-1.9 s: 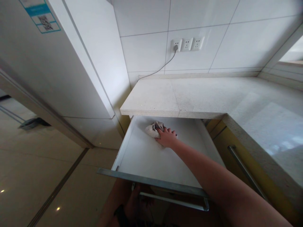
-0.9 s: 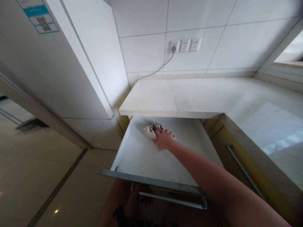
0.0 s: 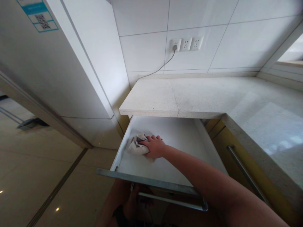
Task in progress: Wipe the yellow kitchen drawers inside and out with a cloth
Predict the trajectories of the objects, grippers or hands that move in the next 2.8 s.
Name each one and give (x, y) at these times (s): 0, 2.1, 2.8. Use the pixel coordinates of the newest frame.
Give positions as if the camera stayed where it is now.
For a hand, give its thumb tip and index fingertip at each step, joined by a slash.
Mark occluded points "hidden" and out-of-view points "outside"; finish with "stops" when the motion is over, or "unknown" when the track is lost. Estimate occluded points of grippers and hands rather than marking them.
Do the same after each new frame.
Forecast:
stained off-white cleaning cloth: (140, 145) (159, 127) (139, 138)
right hand: (145, 156)/(140, 143) (158, 133)/(164, 127) (147, 151)/(143, 140)

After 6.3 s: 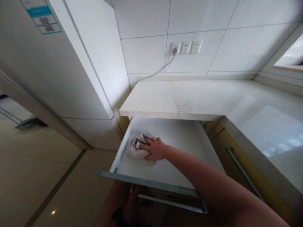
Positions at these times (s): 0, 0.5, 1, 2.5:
stained off-white cleaning cloth: (140, 148) (144, 141) (138, 155) (135, 160)
left hand: (149, 182)/(156, 180) (151, 182)/(157, 183) (147, 182)/(154, 181) (137, 176)/(139, 168)
right hand: (145, 161)/(139, 148) (148, 152)/(143, 141) (146, 167)/(136, 155) (143, 173)/(133, 160)

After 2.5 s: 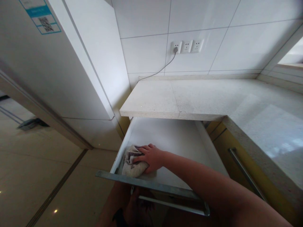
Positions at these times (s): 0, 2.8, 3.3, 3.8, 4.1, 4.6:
stained off-white cleaning cloth: (135, 161) (147, 138) (144, 164) (153, 165) (157, 166) (184, 168)
right hand: (144, 175)/(133, 161) (151, 150)/(148, 138) (158, 176)/(145, 160) (230, 138)/(222, 129) (228, 140)/(223, 129) (227, 140)/(220, 131)

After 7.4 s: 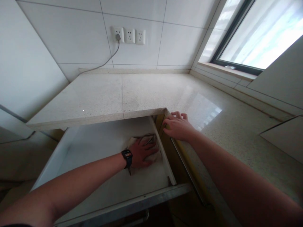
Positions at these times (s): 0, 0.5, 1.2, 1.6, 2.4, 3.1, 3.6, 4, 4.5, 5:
stained off-white cleaning cloth: (144, 151) (149, 170) (131, 171) (146, 167) (138, 127) (137, 134) (143, 165) (144, 153) (140, 142) (146, 164)
left hand: (152, 165)/(159, 150) (155, 193)/(165, 184) (135, 195)/(148, 185) (154, 186)/(165, 176) (148, 127)/(147, 120) (148, 139)/(150, 129) (150, 188)/(161, 173) (148, 169)/(158, 157) (148, 154)/(155, 143) (153, 187)/(164, 172)

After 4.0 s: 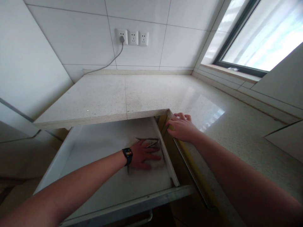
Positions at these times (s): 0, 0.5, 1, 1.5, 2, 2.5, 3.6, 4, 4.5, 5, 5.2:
stained off-white cleaning cloth: (147, 153) (142, 143) (149, 165) (146, 147) (149, 167) (131, 173) (145, 146) (143, 132) (139, 127) (136, 137) (138, 143)
left hand: (151, 170)/(161, 158) (151, 155)/(158, 144) (156, 188)/(168, 173) (154, 160)/(161, 149) (155, 190)/(167, 178) (130, 198)/(144, 189) (153, 158)/(161, 148) (151, 137)/(155, 129) (150, 126)/(148, 118) (149, 141)/(150, 131) (149, 149)/(151, 137)

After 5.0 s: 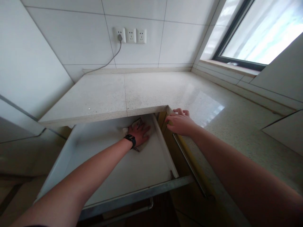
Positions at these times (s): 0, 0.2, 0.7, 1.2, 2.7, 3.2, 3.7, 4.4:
stained off-white cleaning cloth: (137, 134) (139, 139) (137, 143) (136, 143) (145, 156) (132, 143) (146, 158) (134, 139)
left hand: (150, 137)/(150, 127) (149, 144)/(151, 133) (146, 153)/(151, 140) (146, 152)/(150, 139) (150, 172)/(160, 160) (141, 152)/(146, 139) (147, 179)/(162, 162) (137, 142)/(143, 131)

